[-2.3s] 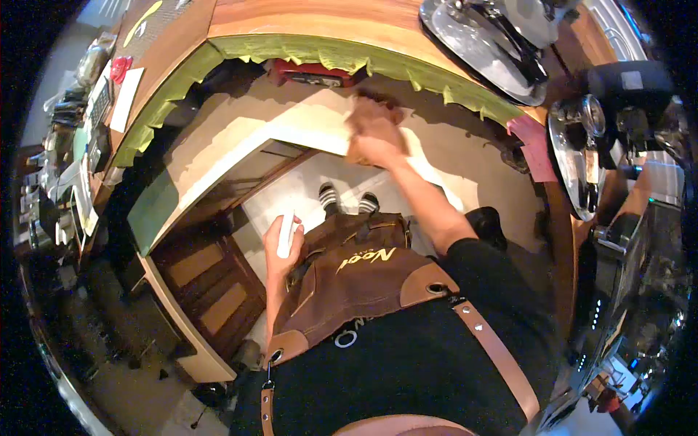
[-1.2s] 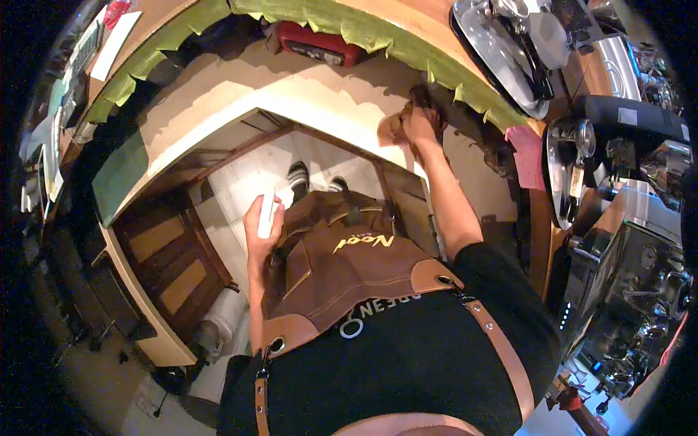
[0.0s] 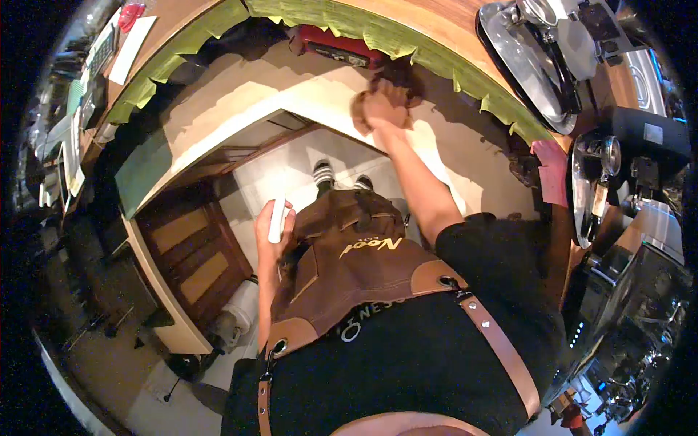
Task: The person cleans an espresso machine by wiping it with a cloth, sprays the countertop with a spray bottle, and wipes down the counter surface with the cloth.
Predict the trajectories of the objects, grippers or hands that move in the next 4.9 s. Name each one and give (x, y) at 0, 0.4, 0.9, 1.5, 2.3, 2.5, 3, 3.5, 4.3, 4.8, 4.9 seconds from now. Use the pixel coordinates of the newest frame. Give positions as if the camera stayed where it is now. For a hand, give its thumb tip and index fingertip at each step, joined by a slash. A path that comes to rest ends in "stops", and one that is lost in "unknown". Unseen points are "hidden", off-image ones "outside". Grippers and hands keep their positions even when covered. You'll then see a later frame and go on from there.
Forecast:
brown cleaning cloth: (389, 96) (405, 128) (404, 112) (247, 103) (254, 114) (286, 79) (292, 70) (292, 70) (292, 70) (292, 70) (300, 74)
yellow spray bottle with white trigger head: (278, 221) (277, 174) (204, 179) (167, 219) (163, 225) (160, 219) (151, 227) (206, 281) (183, 269) (163, 249) (162, 241)
green mesh mat: (142, 172) (142, 172) (142, 172) (142, 172) (142, 172) (142, 172) (143, 182) (156, 169) (140, 177) (147, 173) (147, 173)
left hand: (291, 211)/(286, 207) (291, 154)/(286, 150) (211, 160)/(208, 157) (170, 207)/(168, 204) (166, 214)/(165, 211) (161, 205)/(156, 200) (146, 215)/(141, 215) (197, 274)/(196, 276) (177, 259)/(173, 260) (162, 238)/(158, 236) (163, 231)/(160, 227)
right hand: (366, 94)/(381, 82) (388, 128)/(400, 105) (362, 113)/(373, 120) (214, 145)/(221, 142) (229, 142)/(228, 136) (241, 95)/(249, 79) (173, 132)/(170, 119) (145, 119)/(149, 112) (141, 179)/(134, 162) (210, 110)/(214, 88) (230, 101)/(231, 87)

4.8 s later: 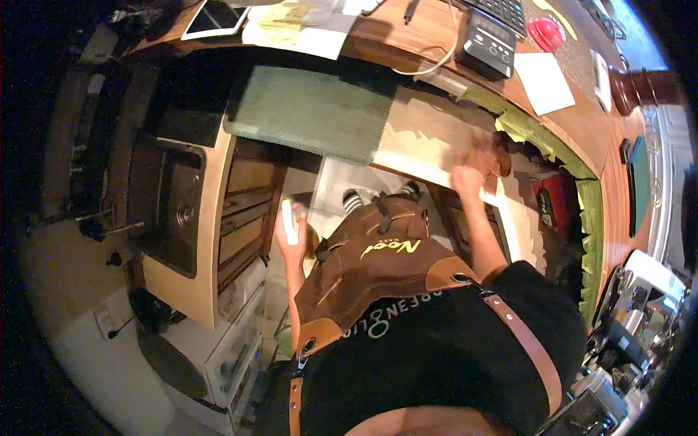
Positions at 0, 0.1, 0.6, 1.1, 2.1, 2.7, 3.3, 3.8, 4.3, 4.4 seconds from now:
brown cleaning cloth: (489, 156) (492, 169) (436, 129) (497, 199) (449, 142) (493, 149) (437, 138) (524, 236) (528, 255) (527, 258)
yellow spray bottle with white trigger head: (294, 227) (303, 220) (386, 203) (409, 188) (374, 196) (338, 206) (357, 206) (384, 214) (474, 247) (486, 250)
left hand: (303, 214)/(295, 206) (315, 210)/(311, 201) (404, 204)/(405, 191) (433, 182)/(422, 175) (391, 191)/(389, 184) (354, 197)/(352, 193) (373, 201)/(371, 195) (401, 209)/(400, 196) (484, 248)/(486, 240) (494, 252)/(496, 244)
right hand: (456, 152)/(473, 137) (479, 168)/(487, 157) (436, 143)/(437, 137) (503, 205)/(510, 194) (459, 161)/(462, 149) (497, 141)/(501, 142) (430, 148)/(431, 146) (516, 243)/(521, 242) (526, 259)/(537, 255) (526, 269)/(533, 266)

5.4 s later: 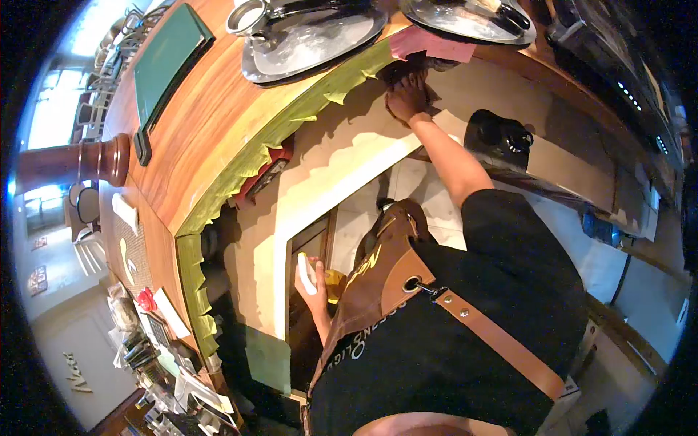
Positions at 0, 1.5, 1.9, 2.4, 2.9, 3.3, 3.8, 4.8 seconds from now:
brown cleaning cloth: (409, 87) (277, 250) (275, 249) (275, 249) (275, 249) (291, 204) (272, 248) (434, 143)
yellow spray bottle with white trigger head: (315, 278) (297, 361) (295, 365) (295, 364) (298, 365) (299, 363) (299, 359) (327, 281)
red box-shaped device with black front: (263, 174) (263, 174) (264, 151) (267, 144) (253, 167) stops
left hand: (318, 262)/(313, 259) (292, 351)/(289, 350) (292, 355)/(288, 355) (293, 355)/(290, 353) (295, 356)/(292, 356) (297, 354)/(294, 353) (298, 350)/(294, 349) (335, 268)/(329, 261)
right hand: (392, 92)/(400, 84) (278, 223)/(267, 212) (269, 166)/(289, 141) (247, 189)/(251, 167) (241, 211)/(242, 192) (286, 212)/(281, 197) (294, 261)/(290, 247) (429, 142)/(432, 133)

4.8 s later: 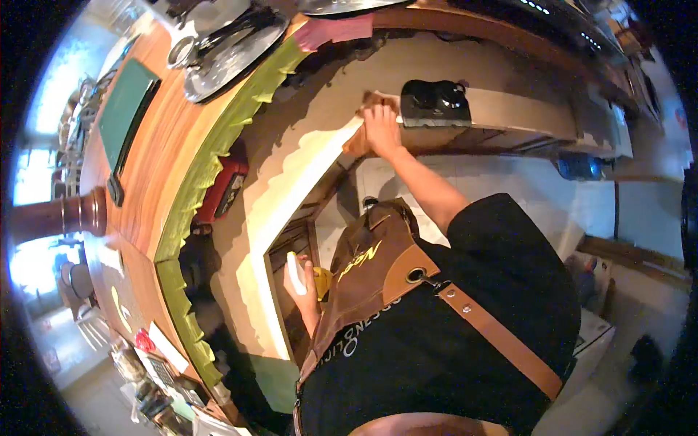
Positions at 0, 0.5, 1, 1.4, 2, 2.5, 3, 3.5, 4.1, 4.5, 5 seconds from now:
brown cleaning cloth: (371, 120) (498, 162) (527, 111) (548, 97) (571, 150) (571, 210) (564, 263) (594, 184) (653, 93) (638, 93) (595, 62)
yellow spray bottle with white trigger head: (304, 277) (317, 241) (406, 189) (473, 145) (521, 134) (529, 154) (602, 185) (577, 109) (552, 96) (565, 97) (565, 97)
left hand: (308, 261)/(302, 257) (324, 225)/(320, 219) (392, 187)/(386, 181) (447, 154)/(436, 144) (504, 139)/(502, 130) (518, 163)/(522, 155) (594, 192)/(604, 183) (575, 109)/(573, 103) (555, 115)/(540, 104) (543, 120)/(533, 100) (531, 66)/(531, 56)
right hand: (368, 122)/(369, 114) (507, 158)/(506, 148) (514, 131)/(515, 133) (536, 97)/(541, 91) (561, 152)/(562, 148) (506, 277)/(499, 279) (574, 263)/(569, 260) (600, 183)/(596, 177) unknown

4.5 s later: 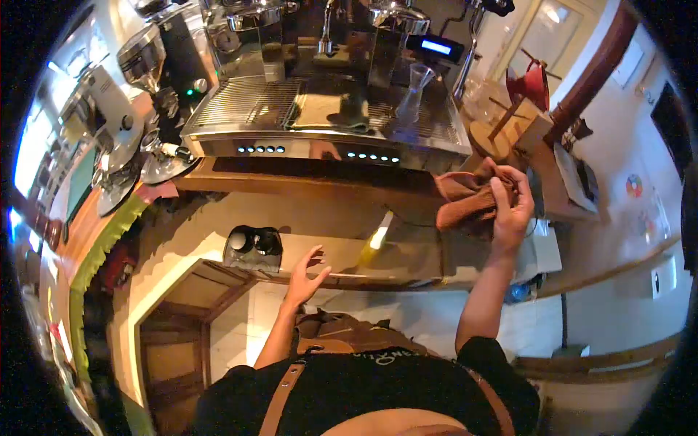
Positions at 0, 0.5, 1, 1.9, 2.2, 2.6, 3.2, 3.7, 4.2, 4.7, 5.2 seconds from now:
brown cleaning cloth: (471, 201) (393, 183) (404, 164) (424, 164) (358, 167) (469, 156) (465, 146) (338, 157) (249, 148) (279, 133) (245, 135)
left hand: (329, 269)/(321, 247) (271, 217)/(275, 205) (292, 158)/(293, 141) (253, 141)/(263, 129) (242, 151)/(251, 149) (230, 173)/(238, 176) (231, 203)/(239, 207) (239, 179)/(242, 182) (175, 189)/(181, 195) (164, 195)/(169, 200) (169, 199)/(172, 204)
right hand: (496, 180)/(500, 169) (420, 164)/(425, 162) (417, 143)/(420, 138) (448, 148)/(449, 141) (389, 150)/(392, 137) (473, 155)/(481, 131) (464, 124)/(459, 117) (349, 151)/(342, 130) (252, 146)/(247, 128) (277, 141)/(271, 123) (240, 142)/(233, 120)

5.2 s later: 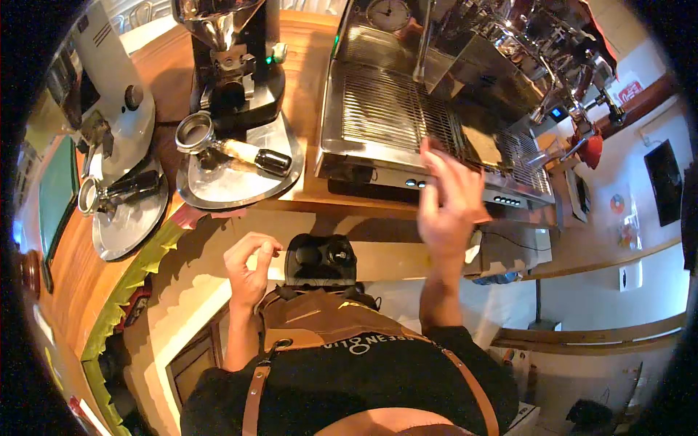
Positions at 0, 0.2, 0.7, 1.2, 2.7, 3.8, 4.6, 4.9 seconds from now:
brown cleaning cloth: (458, 185) (338, 194) (300, 194) (326, 146) (359, 71) (320, 170) (331, 134) (344, 56)
left hand: (271, 242)/(275, 247) (292, 238)/(293, 241) (264, 245)/(266, 249) (274, 252)/(277, 247) (330, 70)/(328, 77) (342, 173)/(345, 149) (347, 134)/(353, 105) (359, 57)/(356, 44)
right hand: (434, 184)/(433, 155) (368, 173)/(366, 144) (337, 170)/(318, 130) (317, 96)/(315, 81) (478, 242)/(484, 219) (457, 223)/(453, 210) (450, 250)/(445, 237) (478, 278)/(475, 264)

